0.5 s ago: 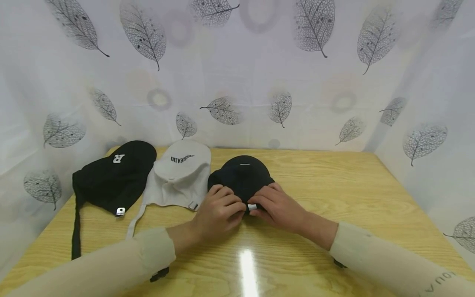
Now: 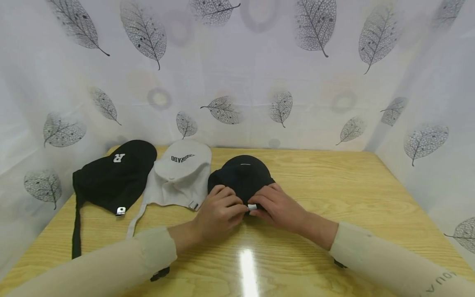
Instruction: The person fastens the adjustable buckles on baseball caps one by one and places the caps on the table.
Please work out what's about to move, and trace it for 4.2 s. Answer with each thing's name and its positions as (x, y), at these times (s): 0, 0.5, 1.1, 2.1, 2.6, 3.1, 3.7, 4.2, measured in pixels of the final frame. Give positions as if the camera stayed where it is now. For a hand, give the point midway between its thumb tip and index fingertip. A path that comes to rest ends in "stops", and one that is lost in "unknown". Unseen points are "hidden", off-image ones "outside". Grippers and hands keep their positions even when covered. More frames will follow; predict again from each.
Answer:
right hand: (249, 210) (248, 209) (254, 208) (254, 210) (257, 209) (258, 209) stops

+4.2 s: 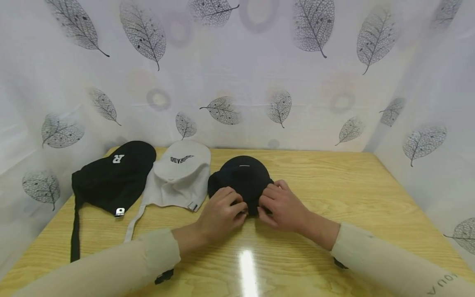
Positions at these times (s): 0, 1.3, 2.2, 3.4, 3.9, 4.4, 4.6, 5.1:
dark navy baseball cap: (242, 181) (243, 182) (242, 183) (245, 184) (249, 183) (251, 183) (250, 183) (248, 180)
right hand: (260, 208) (249, 214) (251, 209) (259, 206) (263, 200) unknown

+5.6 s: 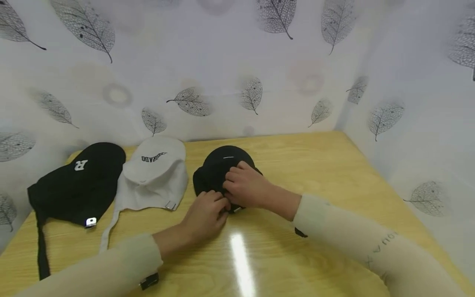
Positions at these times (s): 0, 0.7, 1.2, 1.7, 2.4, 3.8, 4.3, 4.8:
dark navy baseball cap: (225, 173) (225, 177) (229, 175) (236, 175) (252, 169) (332, 158) stops
left hand: (226, 211) (227, 213) (226, 213) (218, 200) (167, 177) (137, 184) (138, 185) (146, 185)
right hand: (226, 191) (230, 173) (241, 152) (243, 156) (265, 151) (353, 147) (352, 147) (330, 144)

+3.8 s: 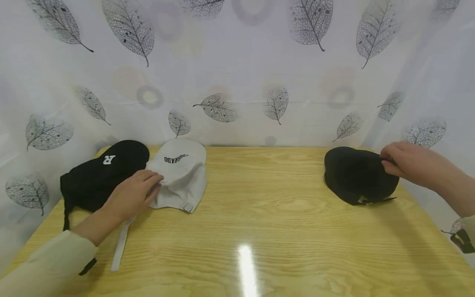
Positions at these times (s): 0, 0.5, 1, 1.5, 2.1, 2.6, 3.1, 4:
white Colorado baseball cap: (176, 176) (177, 175) (181, 175) (192, 176) (212, 179) (227, 182) (237, 185) (237, 183)
left hand: (160, 184) (160, 185) (168, 185) (180, 186) (203, 189) (218, 192) (231, 196) (228, 194)
right hand: (385, 165) (383, 164) (360, 160) (325, 166) (293, 184) (274, 196) (264, 206) (255, 226)

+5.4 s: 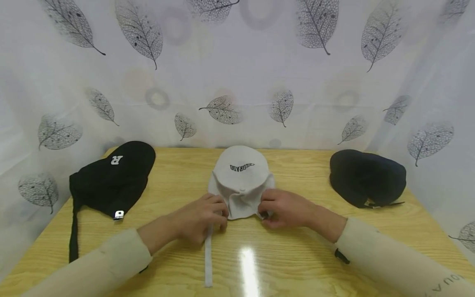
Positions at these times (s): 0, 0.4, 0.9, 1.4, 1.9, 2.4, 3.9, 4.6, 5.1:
left hand: (213, 230) (225, 247) (238, 253) (241, 248) (244, 242) (242, 244) (241, 252) (244, 233) (245, 233)

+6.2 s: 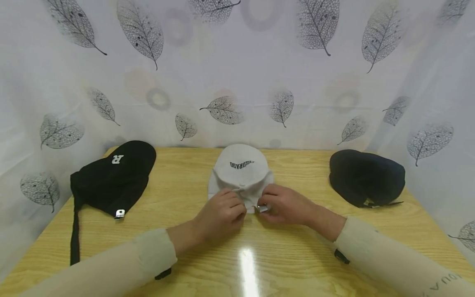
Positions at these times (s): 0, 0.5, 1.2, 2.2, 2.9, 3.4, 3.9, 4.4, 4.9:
right hand: (262, 212) (257, 209) (257, 204) (257, 205) stops

